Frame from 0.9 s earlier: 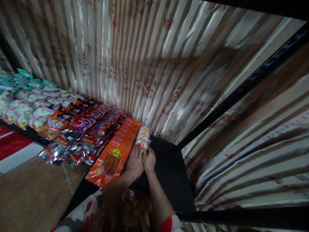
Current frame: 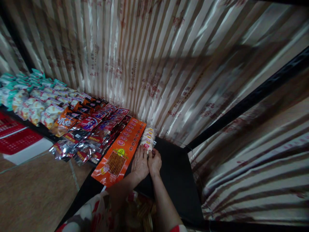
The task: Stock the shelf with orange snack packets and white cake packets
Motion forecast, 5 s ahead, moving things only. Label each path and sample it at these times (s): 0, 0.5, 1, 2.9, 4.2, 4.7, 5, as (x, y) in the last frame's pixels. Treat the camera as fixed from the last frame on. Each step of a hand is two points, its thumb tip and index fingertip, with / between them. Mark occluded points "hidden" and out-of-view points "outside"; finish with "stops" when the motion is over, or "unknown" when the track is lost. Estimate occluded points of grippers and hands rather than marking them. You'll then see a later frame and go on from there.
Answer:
white cake packet with red label: hidden hidden hidden hidden (121, 214) (127, 222) (131, 219)
left hand: (145, 159)/(145, 149) (146, 158)/(146, 149) (148, 169)/(150, 161) (112, 214)/(114, 211) (115, 217)/(118, 203) (120, 223)/(120, 216) (123, 220)/(124, 214)
right hand: (151, 151)/(152, 149) (152, 155)/(153, 151) (153, 166)/(150, 162) (120, 219)/(118, 210) (126, 218)/(129, 206) (136, 222)/(135, 220) (140, 226)/(139, 217)

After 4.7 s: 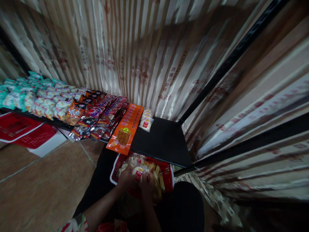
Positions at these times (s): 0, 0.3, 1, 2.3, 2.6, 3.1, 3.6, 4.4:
white cake packet with red label: (139, 174) (141, 170) (148, 148) (146, 131) (146, 129) (146, 127) stops
left hand: (134, 175)/(133, 172) (136, 172)/(136, 169) (141, 150)/(143, 146) (144, 139)/(144, 132) (145, 137)/(145, 132) (145, 136)/(146, 130) (145, 137)/(146, 129) (147, 135)/(150, 127)
right hand: (145, 172)/(144, 173) (147, 172)/(147, 170) (154, 150)/(154, 147) (149, 133)/(151, 131) (149, 131)/(151, 129) (150, 129)/(152, 127) (149, 129)/(151, 127) (157, 121)/(156, 121)

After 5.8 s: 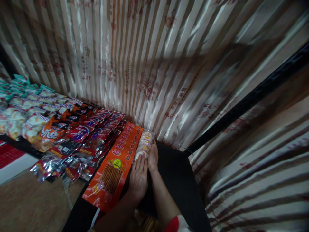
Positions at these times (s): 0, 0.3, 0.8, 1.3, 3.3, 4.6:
white cake packet with red label: hidden hidden hidden hidden outside (139, 183)
left hand: (143, 170)/(147, 158) (144, 172)/(148, 159) (149, 229)/(156, 213) outside outside/(133, 220) (134, 210)/(139, 188)
right hand: (155, 146)/(154, 142) (160, 156)/(158, 151) (156, 210)/(153, 197) outside outside (145, 187)/(143, 181)

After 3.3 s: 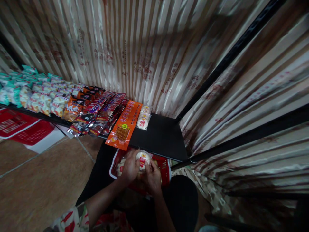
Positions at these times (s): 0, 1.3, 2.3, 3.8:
white cake packet with red label: (143, 160) (142, 135) (142, 128) (142, 127)
left hand: (137, 159)/(140, 152) (140, 147)/(142, 137) (142, 141)/(143, 131) (143, 137)/(142, 130)
right hand: (147, 163)/(146, 160) (146, 137)/(145, 136) (147, 130)/(146, 129) (147, 129)/(148, 128)

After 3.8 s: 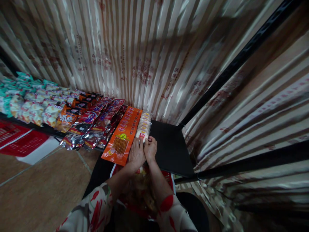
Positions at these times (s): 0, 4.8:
left hand: (142, 149)/(142, 140) (128, 173)/(130, 174)
right hand: (147, 140)/(148, 138) (141, 175)/(138, 175)

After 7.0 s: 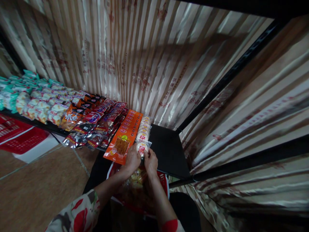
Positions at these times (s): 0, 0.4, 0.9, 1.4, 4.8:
white cake packet with red label: (142, 149) (142, 145) stops
left hand: (138, 152)/(138, 144) (138, 152)/(139, 143) (140, 149)/(140, 142) (140, 151)/(142, 144) (125, 181)/(123, 178)
right hand: (146, 150)/(146, 149) (146, 148)/(146, 146) (147, 146)/(148, 143) (146, 145)/(147, 143) (134, 175)/(131, 175)

